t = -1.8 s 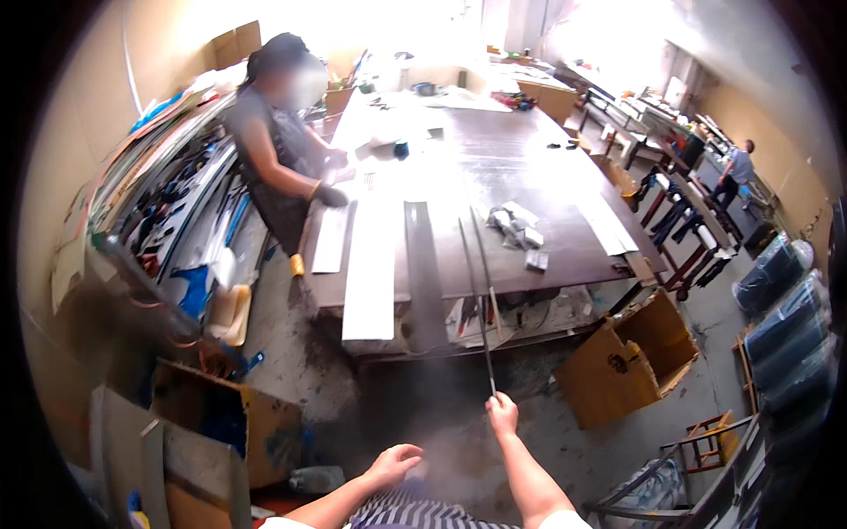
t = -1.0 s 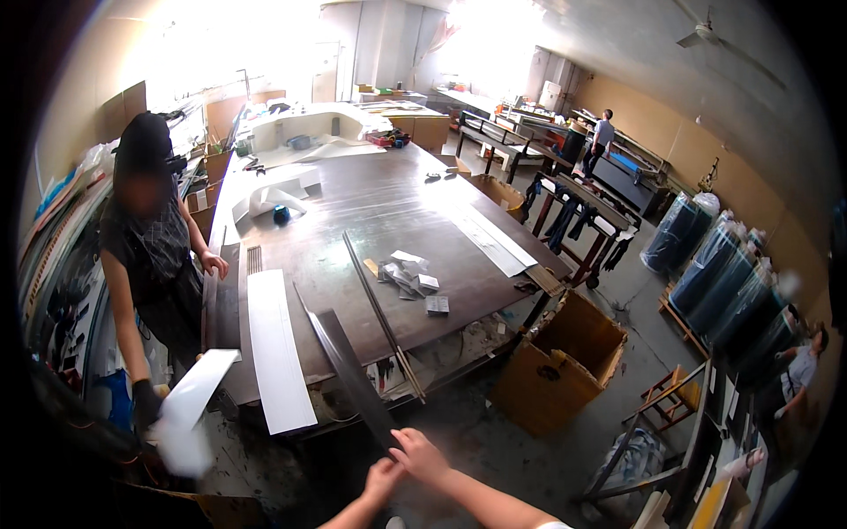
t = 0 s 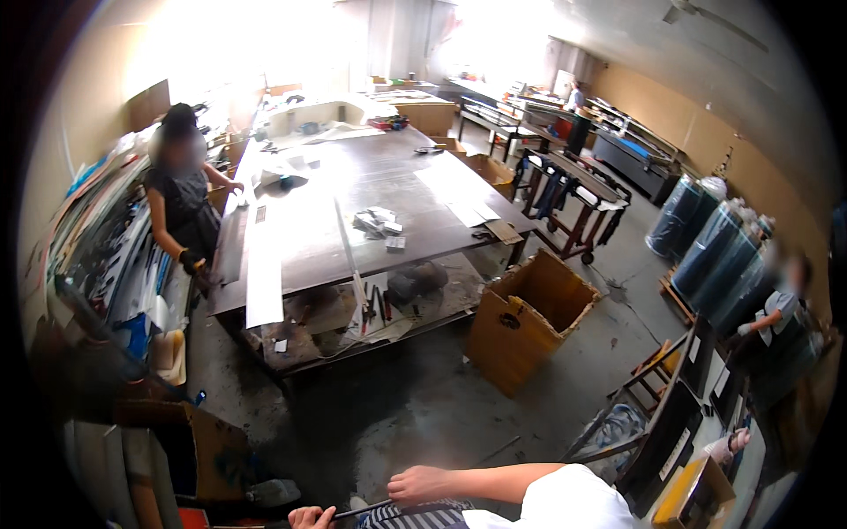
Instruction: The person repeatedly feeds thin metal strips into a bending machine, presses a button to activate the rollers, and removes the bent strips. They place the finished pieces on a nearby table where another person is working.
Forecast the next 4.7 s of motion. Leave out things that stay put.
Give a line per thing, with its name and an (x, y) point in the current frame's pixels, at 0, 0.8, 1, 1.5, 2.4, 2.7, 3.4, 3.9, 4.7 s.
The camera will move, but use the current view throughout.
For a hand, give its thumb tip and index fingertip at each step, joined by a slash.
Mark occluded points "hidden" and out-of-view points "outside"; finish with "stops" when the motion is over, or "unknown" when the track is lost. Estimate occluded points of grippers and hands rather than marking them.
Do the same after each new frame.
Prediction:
right hand: (402, 500)/(401, 496) outside outside outside unknown

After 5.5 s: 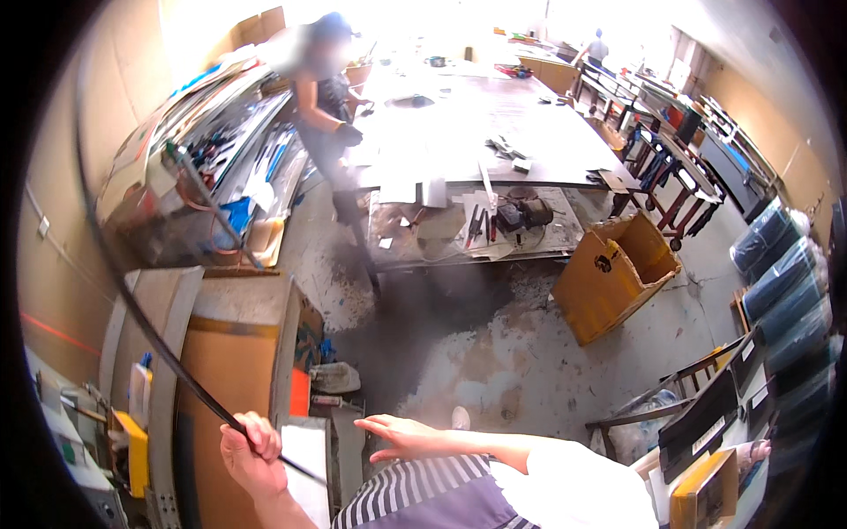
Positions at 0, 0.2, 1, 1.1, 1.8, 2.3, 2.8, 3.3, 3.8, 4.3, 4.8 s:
thin black wrapped rod: (139, 317) (247, 257) (482, 238) (479, 217) (478, 163) (478, 163) (478, 163) (478, 163) (478, 163) hidden hidden
dark strip on metal rod: (434, 179) (434, 179) (434, 179) (434, 179) (434, 179) (463, 226) (450, 321) (411, 368) (302, 476) outside outside
left hand: (221, 426)/(257, 444) (353, 300)/(390, 316) (451, 301)/(450, 299) (442, 296)/(441, 296) (436, 219)/(431, 225) (489, 299)/(488, 300) (436, 330)/(441, 315) (348, 414)/(344, 406) outside outside outside
right hand: (374, 455)/(358, 419) (422, 398)/(411, 375) (496, 323)/(495, 333) (492, 290)/(491, 298) (466, 249)/(467, 239) (470, 246)/(474, 246) (503, 346)/(496, 337) (450, 351)/(441, 326) (355, 412)/(330, 405) (295, 460)/(272, 457) (275, 458)/(256, 456)

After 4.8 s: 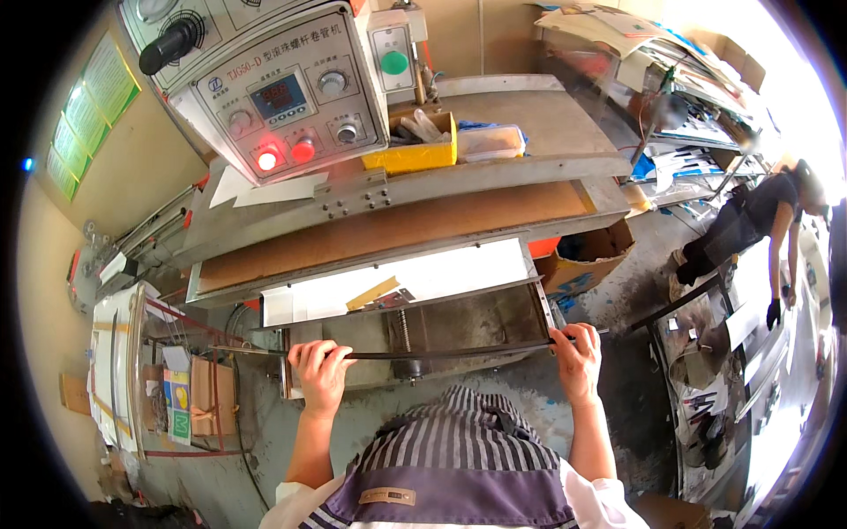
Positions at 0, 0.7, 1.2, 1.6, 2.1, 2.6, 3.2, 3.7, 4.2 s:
dark strip on metal rod: hidden (381, 205) (381, 205) (381, 205) (381, 205) (400, 283) (386, 306) (592, 278) (767, 373)
dark strip on metal rod: (423, 354) (413, 342) (407, 289) (397, 250) (398, 228) (395, 224) (395, 224) (395, 224) hidden
left hand: (351, 359)/(347, 352) (344, 365)/(337, 352) (343, 298)/(338, 294) (336, 257)/(332, 253) (338, 244)/(329, 230) (368, 319)/(357, 300) (377, 322)/(366, 318) (481, 330)/(467, 351) (758, 437)/(754, 433)
right hand: (553, 348)/(554, 331) (519, 328)/(515, 313) (484, 265)/(483, 255) (462, 230)/(462, 227) (450, 219)/(452, 206) (449, 234)/(454, 210) (461, 320)/(458, 282) (521, 424)/(533, 400) (646, 471)/(644, 464)

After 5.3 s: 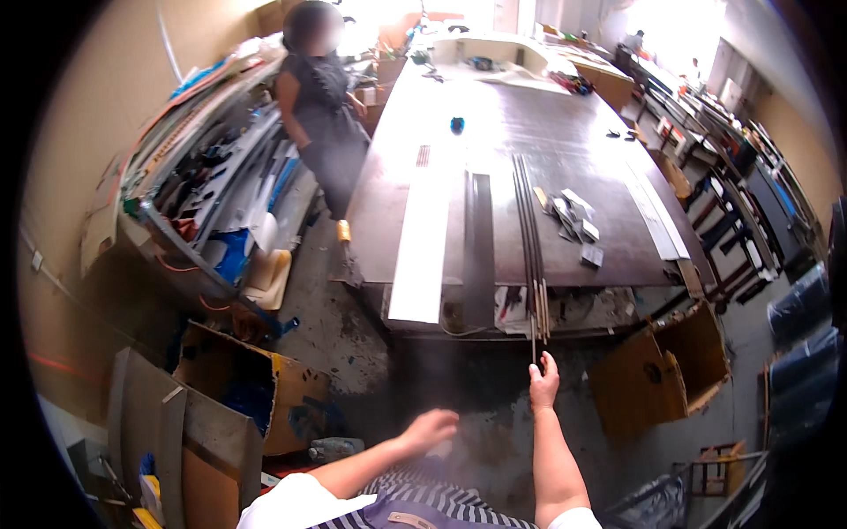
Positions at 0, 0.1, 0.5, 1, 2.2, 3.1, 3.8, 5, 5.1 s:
dark strip on metal rod: (479, 249) (479, 249) (479, 249) (515, 379) outside outside outside outside outside
left hand: (455, 428)/(456, 416) (463, 390)/(461, 374) (474, 317)/(466, 322) (538, 505)/(530, 501) outside unknown
right hand: (533, 369)/(542, 357) (528, 385)/(535, 373) (507, 438)/(510, 426) (510, 391)/(518, 387) outside outside outside outside/(190, 524) outside

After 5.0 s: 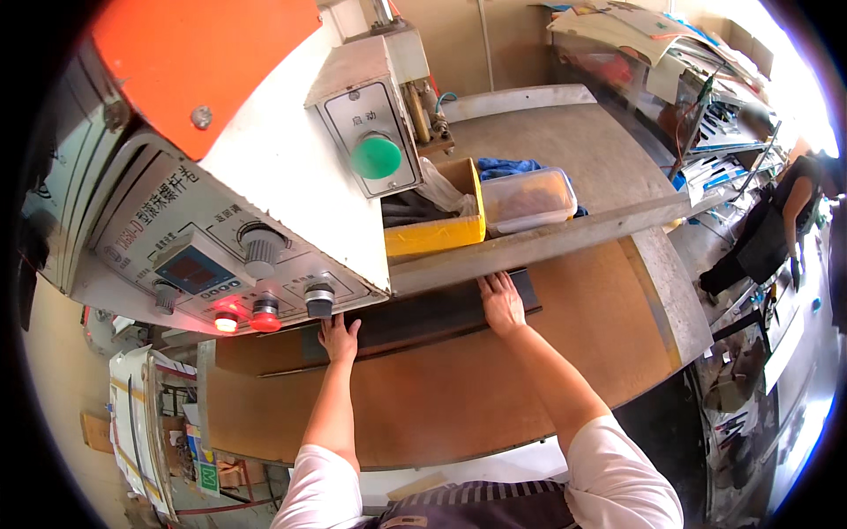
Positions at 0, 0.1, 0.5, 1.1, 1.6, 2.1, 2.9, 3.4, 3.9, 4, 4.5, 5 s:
dark strip on metal rod: (404, 348) (409, 355) (428, 417) (418, 413) (607, 381) (781, 394) (750, 445) (787, 418) stops
left hand: (357, 323)/(343, 310) (362, 344)/(342, 326) (399, 424)/(381, 403) (400, 426)/(385, 421) (506, 469)/(495, 484) unknown
right hand: (484, 296)/(481, 279) (486, 325)/(486, 304) (491, 376)/(494, 352) (453, 425)/(448, 385) (540, 520)/(551, 495) (671, 527)/(673, 520) (707, 492)/(699, 498) (710, 474)/(716, 469) (651, 513)/(648, 513) (653, 512)/(651, 512) (661, 507)/(659, 507) (654, 511)/(651, 510)

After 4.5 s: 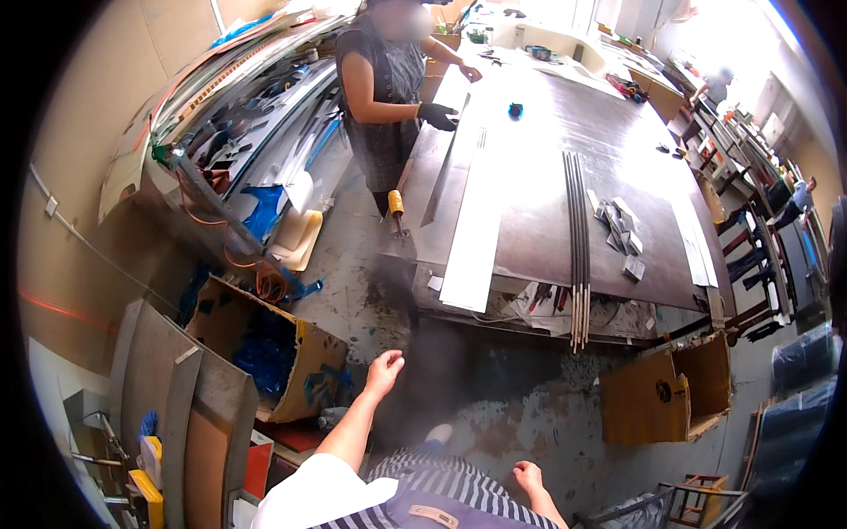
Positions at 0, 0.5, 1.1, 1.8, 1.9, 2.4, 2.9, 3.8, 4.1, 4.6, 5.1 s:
dark strip on metal rod: (440, 167) (440, 167) (538, 337) (433, 503) (435, 528) outside outside outside (197, 527) outside outside
left hand: (401, 360)/(400, 354) (463, 325)/(463, 337) (537, 453)/(529, 452) outside/(447, 519) outside outside outside outside outside outside outside
right hand: (513, 469)/(516, 466) (507, 480)/(510, 476) (524, 370)/(537, 361) outside/(506, 528) outside outside outside (195, 497)/(197, 494) (198, 502)/(191, 492) outside unknown

